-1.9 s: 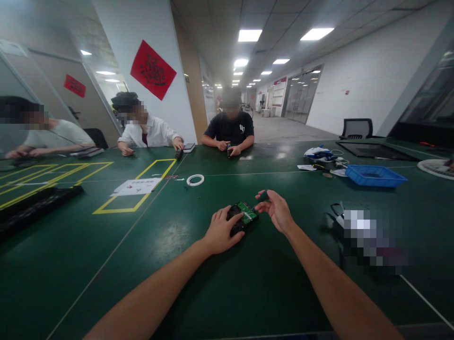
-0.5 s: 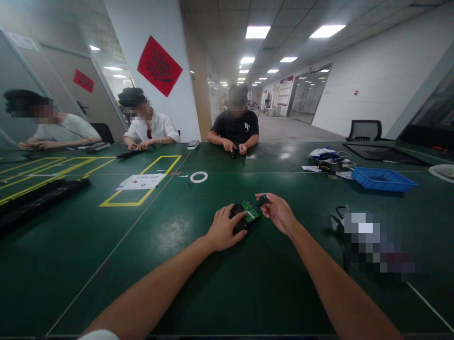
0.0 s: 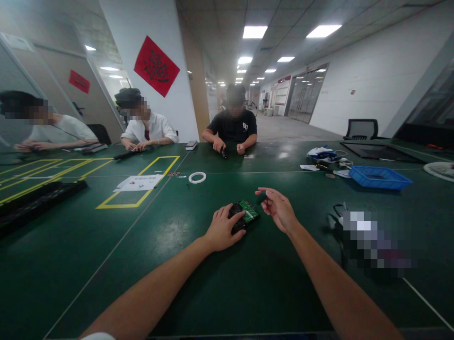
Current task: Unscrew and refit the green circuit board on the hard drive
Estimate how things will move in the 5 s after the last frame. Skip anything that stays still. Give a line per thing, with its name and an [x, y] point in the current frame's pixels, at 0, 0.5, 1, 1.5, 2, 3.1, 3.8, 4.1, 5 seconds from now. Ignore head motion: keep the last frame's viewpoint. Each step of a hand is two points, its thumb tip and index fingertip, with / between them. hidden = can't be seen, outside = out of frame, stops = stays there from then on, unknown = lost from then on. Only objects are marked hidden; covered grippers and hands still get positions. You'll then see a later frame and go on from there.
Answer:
right hand: [267, 192]/[261, 189] [272, 190]/[263, 190] [274, 190]/[264, 190] [272, 191]/[264, 190] [268, 192]/[263, 192] [265, 194]/[258, 197] [266, 193]/[261, 196] [266, 192]/[259, 192] [261, 196]/[259, 198]

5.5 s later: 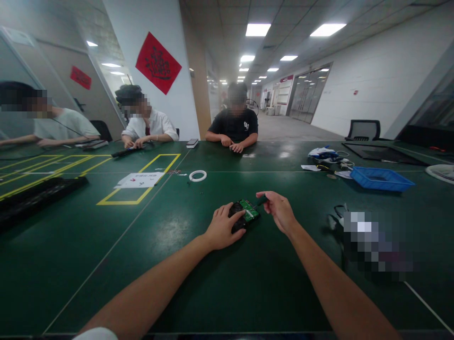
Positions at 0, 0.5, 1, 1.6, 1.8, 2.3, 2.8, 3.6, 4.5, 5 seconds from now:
right hand: [266, 193]/[259, 195] [265, 192]/[257, 193] [263, 193]/[256, 192] [261, 195]/[255, 194] [258, 199]/[257, 194] [258, 197]/[266, 185] [258, 197]/[264, 188] [257, 199]/[260, 192] [258, 196]/[266, 189] [259, 199]/[265, 189]

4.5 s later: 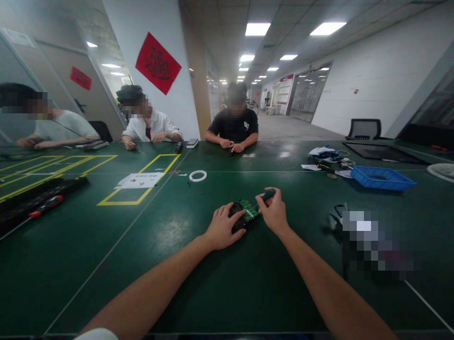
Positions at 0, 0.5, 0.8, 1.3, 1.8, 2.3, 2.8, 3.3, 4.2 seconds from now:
screwdriver with dark green handle: [266, 195] [265, 197] [267, 197] [265, 195] [266, 197] [267, 197] [275, 196] stops
left hand: [243, 232]/[245, 212] [243, 232]/[245, 211] [244, 232]/[245, 211] [243, 232]/[245, 211] [243, 232]/[245, 211] [244, 232]/[246, 211] [244, 231]/[239, 203] [209, 197]/[212, 191] [199, 194]/[201, 192]
right hand: [258, 196]/[266, 189] [258, 199]/[265, 189] [259, 197]/[267, 190] [259, 198]/[266, 189] [259, 198]/[265, 191] [260, 198]/[265, 191] [267, 195]/[274, 190] [274, 193]/[276, 193] [271, 194]/[274, 193]

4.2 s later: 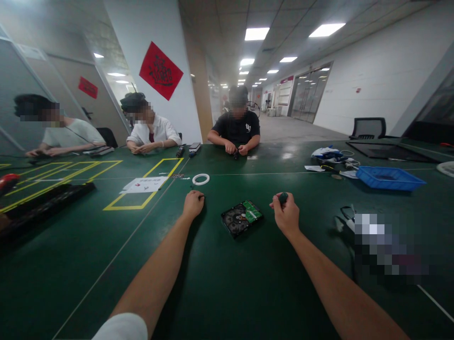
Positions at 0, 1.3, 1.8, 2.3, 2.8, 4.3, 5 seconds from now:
screwdriver with dark green handle: [282, 199] [281, 200] [281, 199] [281, 199] [280, 200] [276, 204] [272, 209]
left hand: [202, 197]/[205, 195] [203, 197]/[205, 194] [202, 197]/[206, 196] [205, 197]/[206, 196] [206, 197]/[205, 197] [223, 197]/[225, 196] [229, 208]/[231, 206]
right hand: [275, 196]/[277, 195] [273, 197]/[276, 195] [273, 197]/[276, 195] [273, 197]/[276, 195] [273, 197]/[276, 196] [271, 204]/[271, 203] [263, 210]/[262, 206]

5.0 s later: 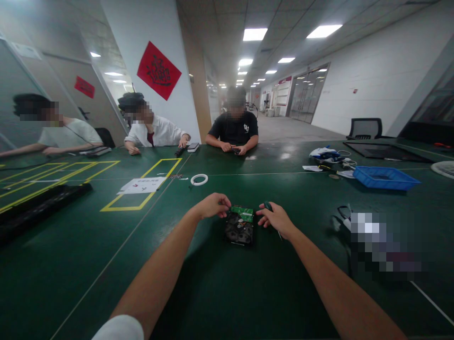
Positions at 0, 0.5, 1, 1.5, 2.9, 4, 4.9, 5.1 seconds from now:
hard drive with green circuit board: [240, 225] [239, 225] [240, 225] [239, 225] [245, 222] [253, 217] stops
screwdriver with dark green handle: [270, 209] [268, 210] [268, 209] [267, 209] [268, 209] [281, 197] [229, 192] [227, 192]
left hand: [228, 209]/[230, 206] [231, 206]/[234, 205] [233, 208]/[235, 206] [230, 204]/[231, 204] [231, 227]/[236, 197] [233, 203]/[236, 193] [240, 195]/[239, 189] [235, 194]/[236, 186]
right hand: [261, 210]/[260, 206] [258, 212]/[258, 208] [259, 211]/[258, 208] [259, 212]/[259, 208] [258, 208]/[258, 206] [278, 196]/[280, 183] [251, 212]/[247, 205] [246, 224]/[244, 213]

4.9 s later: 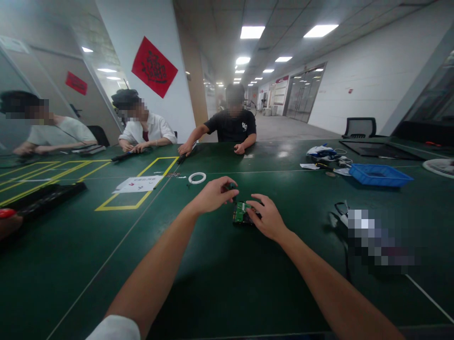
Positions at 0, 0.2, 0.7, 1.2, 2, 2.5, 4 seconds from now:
right hand: [250, 209]/[247, 201] [246, 221]/[243, 210] [246, 227]/[243, 210] [247, 227]/[243, 210] unknown

